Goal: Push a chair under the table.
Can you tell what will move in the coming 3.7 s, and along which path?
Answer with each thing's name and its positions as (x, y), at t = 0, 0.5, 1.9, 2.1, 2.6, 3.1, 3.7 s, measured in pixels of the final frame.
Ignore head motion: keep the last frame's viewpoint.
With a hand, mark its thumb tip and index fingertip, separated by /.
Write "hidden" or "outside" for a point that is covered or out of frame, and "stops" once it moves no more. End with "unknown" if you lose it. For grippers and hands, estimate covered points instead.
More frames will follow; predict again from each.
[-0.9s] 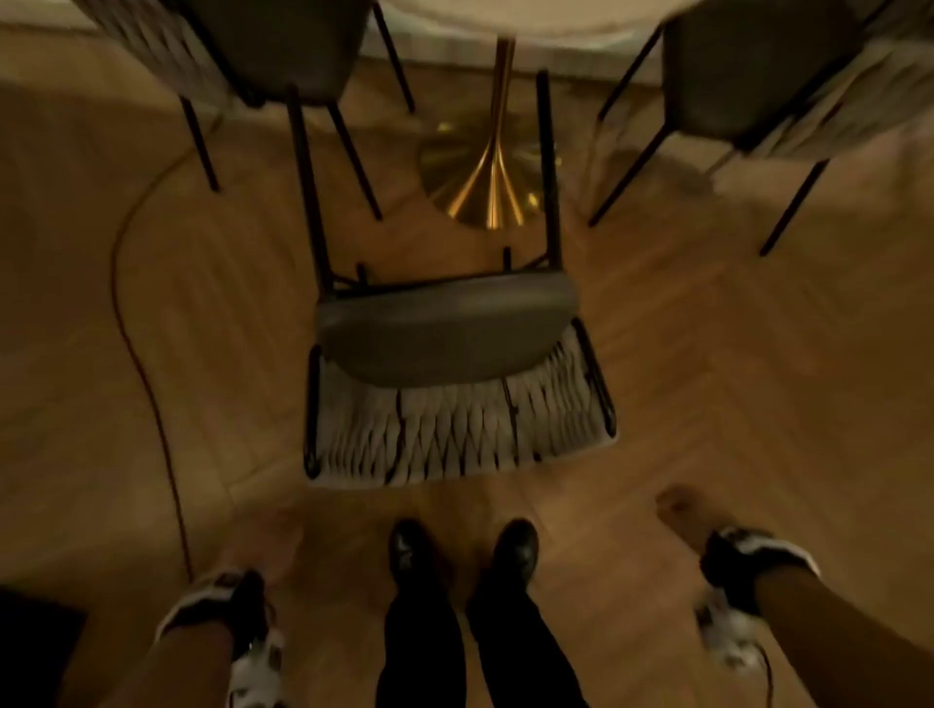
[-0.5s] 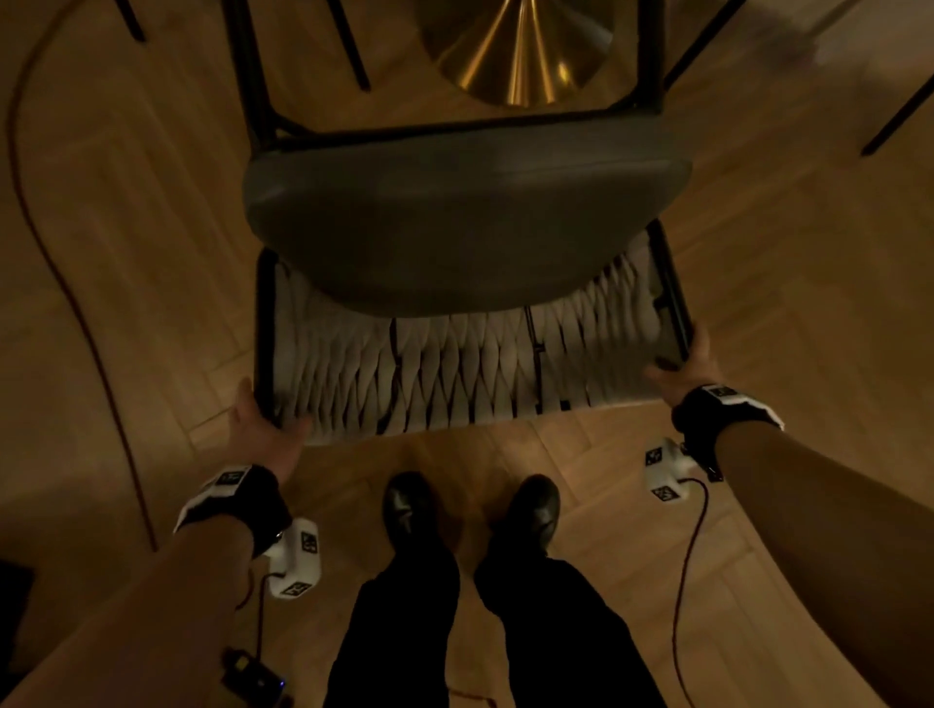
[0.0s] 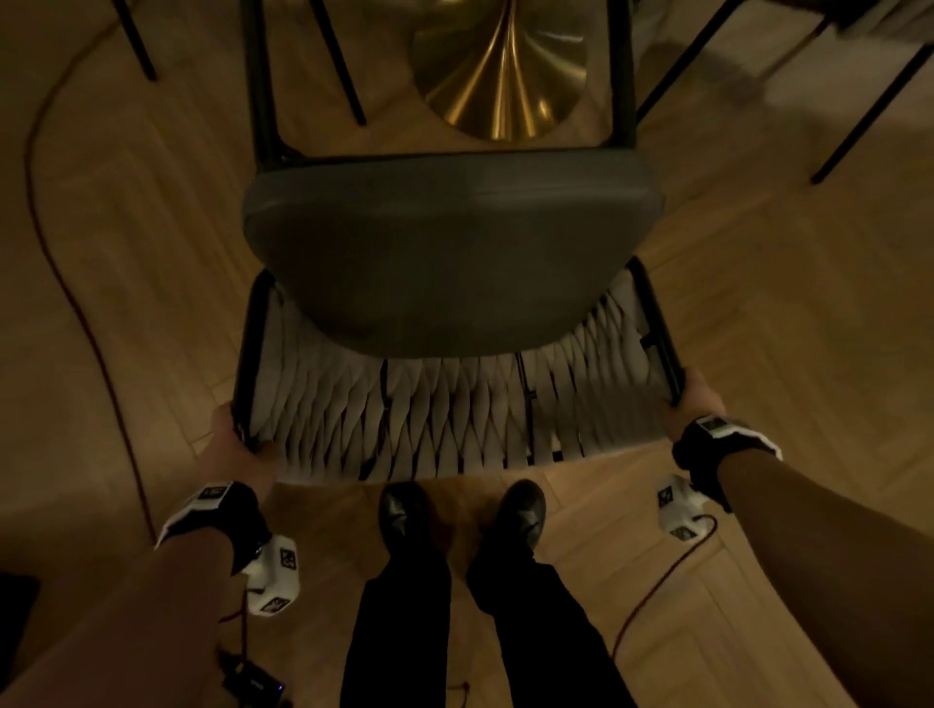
grey woven-back chair: (455, 299) (511, 359) (546, 275) (543, 270) (536, 268) (530, 151) (536, 37)
left hand: (269, 446)/(244, 411) (142, 326)/(126, 306) (303, 314)/(210, 246) (307, 318)/(230, 249) (435, 471)/(437, 401) (450, 319)/(450, 267) (454, 162)/(451, 125)
right hand: (663, 401)/(675, 379) (822, 369)/(830, 381) (774, 389)/(841, 358) (772, 379)/(843, 352) (624, 506)/(617, 445) (668, 336)/(630, 281) (647, 175)/(637, 135)

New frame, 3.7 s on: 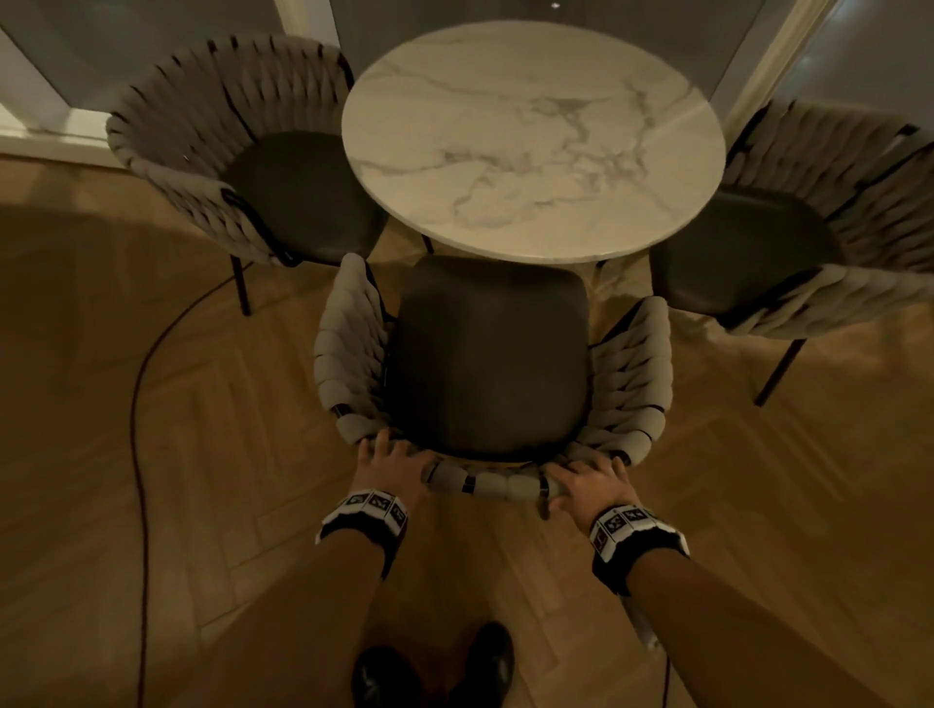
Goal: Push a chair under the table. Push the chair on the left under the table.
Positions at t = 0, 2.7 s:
grey woven-back chair: (490, 382) (328, 210)

